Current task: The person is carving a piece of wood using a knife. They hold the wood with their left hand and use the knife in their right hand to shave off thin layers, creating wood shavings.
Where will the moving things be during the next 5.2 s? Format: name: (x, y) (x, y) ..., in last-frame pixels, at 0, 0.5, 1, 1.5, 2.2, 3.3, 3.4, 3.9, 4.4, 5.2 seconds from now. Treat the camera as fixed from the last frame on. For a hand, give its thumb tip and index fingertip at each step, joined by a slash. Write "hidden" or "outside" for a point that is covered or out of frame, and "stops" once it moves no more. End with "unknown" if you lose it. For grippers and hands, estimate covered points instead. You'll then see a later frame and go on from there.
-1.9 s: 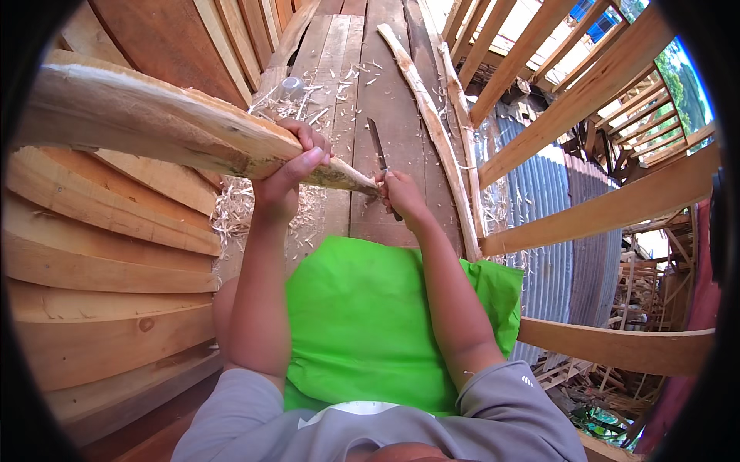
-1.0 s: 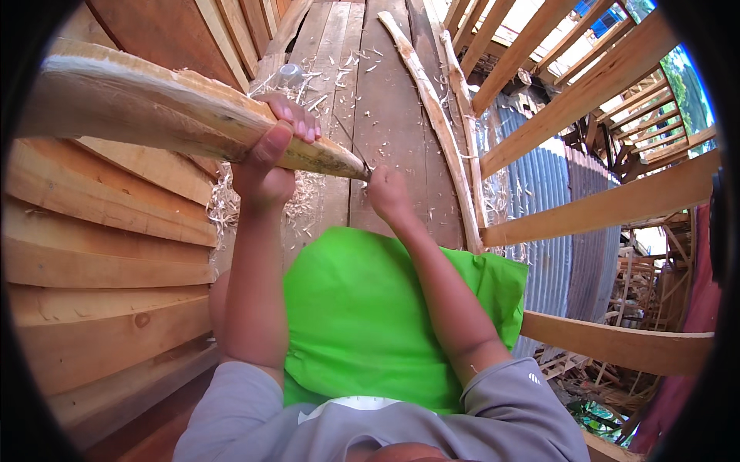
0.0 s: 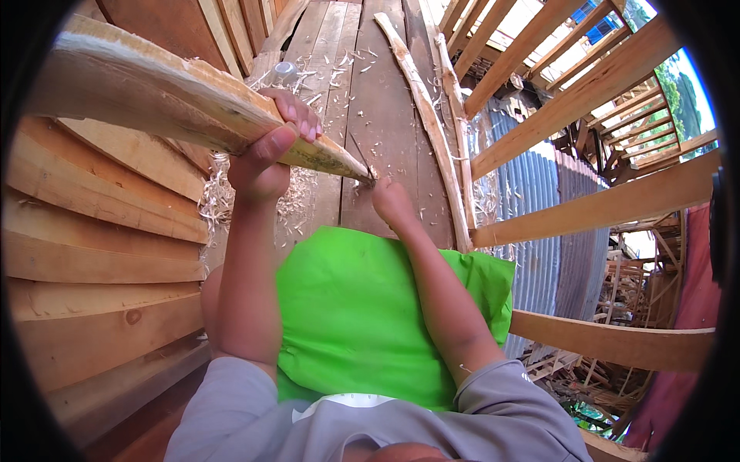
knife with dark handle: (369, 171) (361, 171) (370, 174) (388, 146) (367, 160) (390, 144) (382, 156) (369, 162) stops
right hand: (383, 174)/(380, 196) (377, 168)/(372, 192) (383, 170)/(390, 192) (390, 155)/(379, 177) (370, 169)/(380, 191) (392, 153)/(386, 176) (388, 163)/(383, 179) (380, 172)/(381, 181) (372, 170)/(384, 183) (374, 166)/(381, 192)

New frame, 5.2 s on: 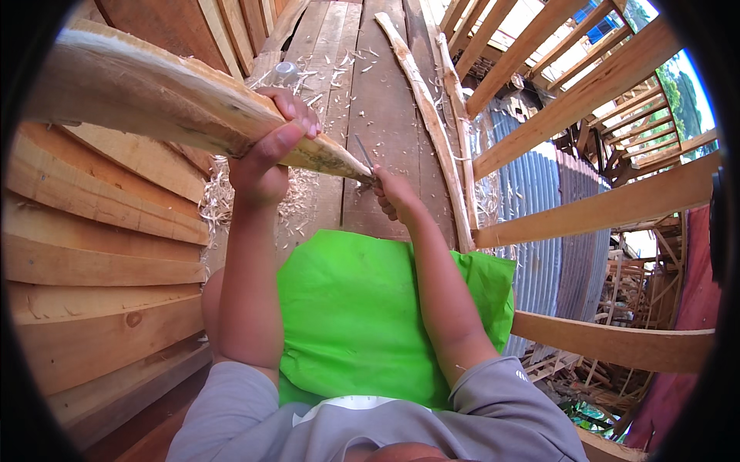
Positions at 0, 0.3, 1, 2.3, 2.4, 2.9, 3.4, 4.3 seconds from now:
long carved wooden plank: (234, 119) (237, 116) (220, 115) (210, 111) (195, 136) (202, 158) (224, 165) (234, 171)
knife with dark handle: (370, 165) (426, 176) (359, 153) (357, 152) (344, 163) (322, 163) (336, 179) (350, 185)
left hand: (290, 133)/(288, 110) (291, 131)/(290, 110) (163, 163)/(239, 70) (293, 90)/(258, 69) (260, 95)/(225, 85) (190, 139)/(190, 123) (205, 159)/(201, 126) (212, 199)/(211, 154)
right hand: (378, 166)/(385, 193) (429, 166)/(415, 181) (351, 183)/(359, 169) (359, 171)/(357, 170) (353, 178)/(349, 184) (338, 170)/(334, 198) (350, 183)/(344, 206) (350, 195)/(352, 214)

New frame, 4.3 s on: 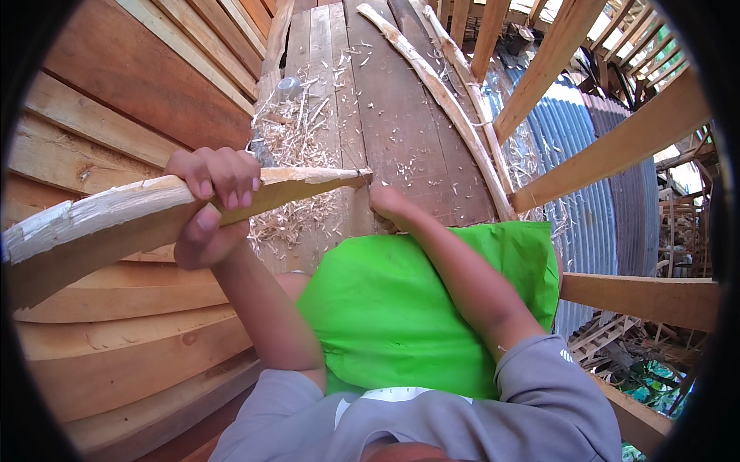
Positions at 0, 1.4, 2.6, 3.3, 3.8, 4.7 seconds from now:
long carved wooden plank: (220, 199) (199, 194) (201, 200) (192, 212) (201, 212) (200, 201)
knife with dark handle: (370, 178) (330, 176) (326, 177) (319, 176) (344, 168) (318, 163)
left hand: (207, 226)/(199, 191) (187, 164)/(179, 171) (189, 179)/(181, 180) (186, 190)/(179, 189) (190, 195)/(185, 188) (181, 182)/(182, 184)
right hand: (373, 188)/(378, 206) (340, 177)/(348, 199) (331, 176)/(345, 200) (327, 178)/(337, 196) (353, 176)/(358, 196) (331, 173)/(345, 197)

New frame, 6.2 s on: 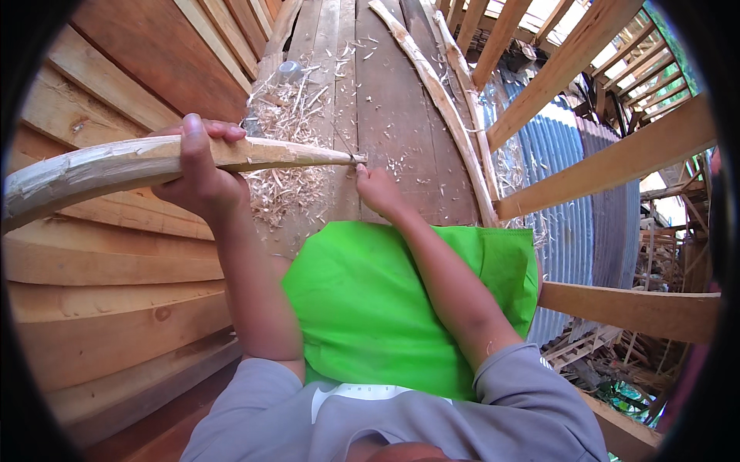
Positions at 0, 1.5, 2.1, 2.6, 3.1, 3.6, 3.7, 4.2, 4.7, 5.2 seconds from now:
long carved wooden plank: (208, 156) (188, 185) (190, 183) (201, 180) (206, 186) (214, 179) (212, 180) (217, 173) (201, 180) (203, 173)
knife with dark handle: (351, 157) (320, 164) (344, 153) (352, 161) (321, 155) (343, 156) (334, 164) (349, 155) (324, 157) (338, 155)
left hand: (196, 119)/(189, 131) (209, 175)/(201, 162) (212, 191)/(206, 159) (204, 191)/(200, 163) (200, 199)/(198, 169) (195, 182)/(200, 159) (192, 184)/(197, 161) (201, 179)/(204, 152) (198, 182)/(197, 158) (198, 157)/(197, 145)
right hand: (361, 167)/(366, 188) (327, 169)/(337, 184) (352, 163)/(358, 186) (352, 171)/(358, 191) (335, 169)/(343, 194) (350, 165)/(351, 184) (340, 167)/(346, 188) (356, 166)/(357, 181) (340, 166)/(348, 185) (344, 168)/(348, 188)

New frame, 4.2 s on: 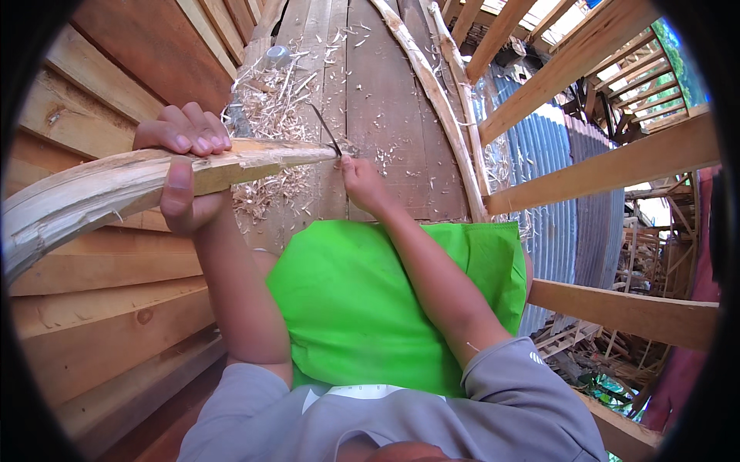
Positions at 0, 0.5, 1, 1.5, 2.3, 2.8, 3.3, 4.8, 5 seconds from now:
long carved wooden plank: (197, 170) (179, 178) (181, 170) (185, 165) (175, 162) (181, 169) (181, 161) (142, 248) (138, 253)
knife with dark handle: (335, 146) (309, 148) (323, 146) (331, 145) (334, 147) (324, 151) (410, 148) (425, 169) (406, 184)
left hand: (179, 177)/(182, 146) (175, 180)/(174, 152) (176, 152)/(174, 138) (172, 148)/(172, 135) (166, 147)/(169, 128) (166, 148)/(160, 136) (175, 131)/(171, 130) (86, 248)/(90, 215) (87, 254)/(90, 219)
right hand: (342, 157)/(343, 172) (325, 157)/(333, 177) (330, 159)/(333, 180) (338, 159)/(337, 176) (335, 164)/(338, 184) (328, 166)/(329, 181) (404, 158)/(409, 165) (406, 181)/(411, 179) (401, 179)/(405, 179)

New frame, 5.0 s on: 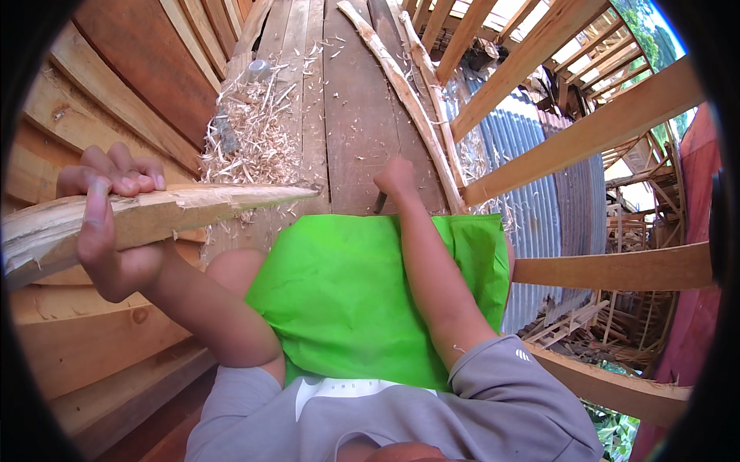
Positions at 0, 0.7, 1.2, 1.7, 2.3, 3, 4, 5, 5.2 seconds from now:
long carved wooden plank: (148, 215) (149, 212) (154, 202) (150, 200) (149, 209) (142, 212) (138, 206) (132, 200) (131, 198)
knife with dark handle: (390, 182) (389, 177) (367, 148) (353, 158) (380, 154) (367, 163) (362, 141) (377, 117) (410, 111)
left hand: (98, 209)/(104, 180) (107, 204)/(111, 175) (110, 194)/(115, 166) (115, 181)/(119, 157) (114, 195)/(117, 169) (109, 198)/(114, 171) (111, 188)/(112, 166) (122, 180)/(117, 164) (123, 176)/(119, 161)
right hand: (385, 178)/(389, 177) (374, 180)/(381, 172) (363, 165)/(371, 160) (360, 175)/(362, 166) (367, 184)/(373, 167) (347, 207)/(356, 164) (366, 156)/(369, 150) (383, 132)/(379, 125) (407, 119)/(403, 116)

